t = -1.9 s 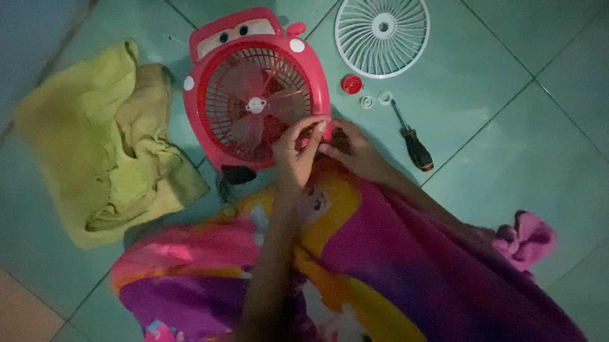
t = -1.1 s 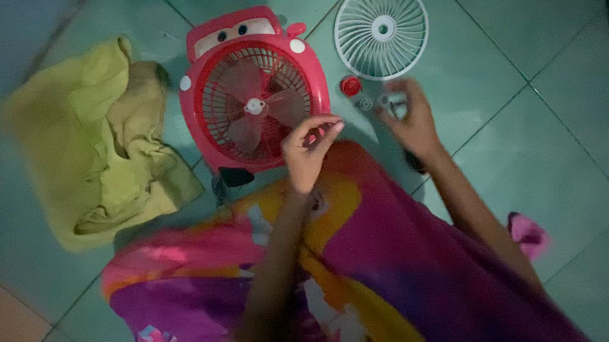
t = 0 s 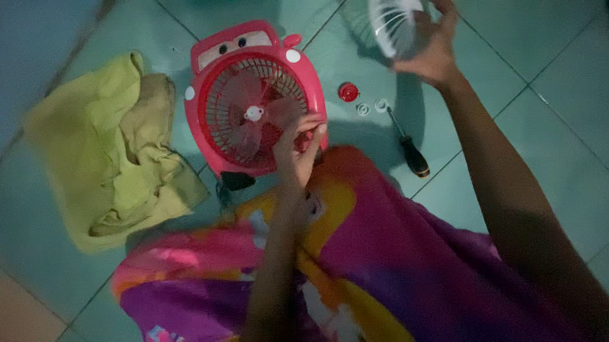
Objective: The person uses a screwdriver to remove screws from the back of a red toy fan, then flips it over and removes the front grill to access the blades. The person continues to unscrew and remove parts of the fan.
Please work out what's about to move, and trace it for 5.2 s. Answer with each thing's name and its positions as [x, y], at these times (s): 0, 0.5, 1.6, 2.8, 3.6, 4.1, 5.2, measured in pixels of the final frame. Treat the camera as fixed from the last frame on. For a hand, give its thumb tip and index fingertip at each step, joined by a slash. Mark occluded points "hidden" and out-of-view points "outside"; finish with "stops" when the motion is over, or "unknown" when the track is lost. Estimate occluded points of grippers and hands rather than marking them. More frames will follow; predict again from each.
white round fan grill: [400, 21] [444, 39] [389, 35] stops
small metal screw: [330, 123] [327, 121] hidden hidden [368, 151] [375, 144] hidden
left hand: [323, 127]/[318, 117] [324, 128]/[314, 114] [203, 154]/[199, 150] [204, 157]/[204, 154] [360, 160]/[357, 151] [368, 147]/[366, 139] [279, 147]/[271, 142]
right hand: [397, 67]/[420, 10] [487, 58]/[445, 48] [358, 69]/[367, 40] [348, 104]/[343, 108] [373, 153]/[367, 153] [379, 154]/[380, 143] [423, 111]/[425, 108]

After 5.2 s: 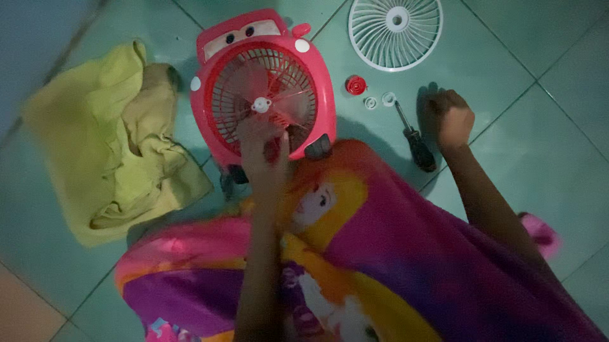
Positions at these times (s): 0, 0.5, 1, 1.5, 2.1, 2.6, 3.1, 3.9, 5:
black and orange screwdriver: [417, 143] [415, 142] [322, 161] [166, 123] [145, 107] [198, 93] [206, 91] [221, 91] [204, 106]
left hand: [285, 136]/[277, 130] [267, 137]/[254, 129] [268, 134]/[259, 120] [285, 109]/[274, 98] [284, 111]/[276, 99] [286, 115]/[278, 96] [291, 120]/[256, 90] [278, 93]/[279, 63] [268, 94]/[256, 65]
right hand: [430, 103]/[432, 100] [410, 148]/[433, 140] [421, 111]/[414, 111] [347, 52]/[362, 32] [297, 73]/[318, 49] [269, 95]/[268, 59] [267, 74]/[253, 53] [268, 81]/[251, 72] [269, 105]/[232, 81]

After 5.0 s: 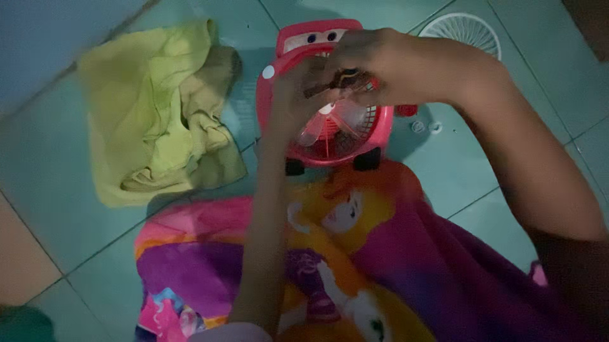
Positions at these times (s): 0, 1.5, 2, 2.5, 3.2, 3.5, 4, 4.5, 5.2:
red car-shaped toy fan: [325, 98] [332, 115] [334, 113] [336, 112] [351, 110] [346, 111] [345, 114] [345, 107] [343, 108]
black and orange screwdriver: [346, 79] [360, 109] [353, 86] [344, 86] [359, 102] [361, 93] [362, 106] [365, 104] [370, 111]
left hand: [340, 90]/[333, 62] [365, 129]/[340, 99] [357, 98]/[342, 77] [370, 118]/[347, 71] [364, 123]/[353, 108] [374, 118]/[374, 96] [369, 120]/[362, 95] [376, 112]/[353, 72] [384, 117]/[365, 97]
right hand: [351, 99]/[326, 69] [387, 100]/[391, 97] [368, 113]/[369, 60] [354, 98]/[373, 84] [368, 123]/[356, 86] [359, 107]/[379, 70] [378, 116]/[366, 82] [362, 93]/[399, 100] [384, 102]/[385, 94]

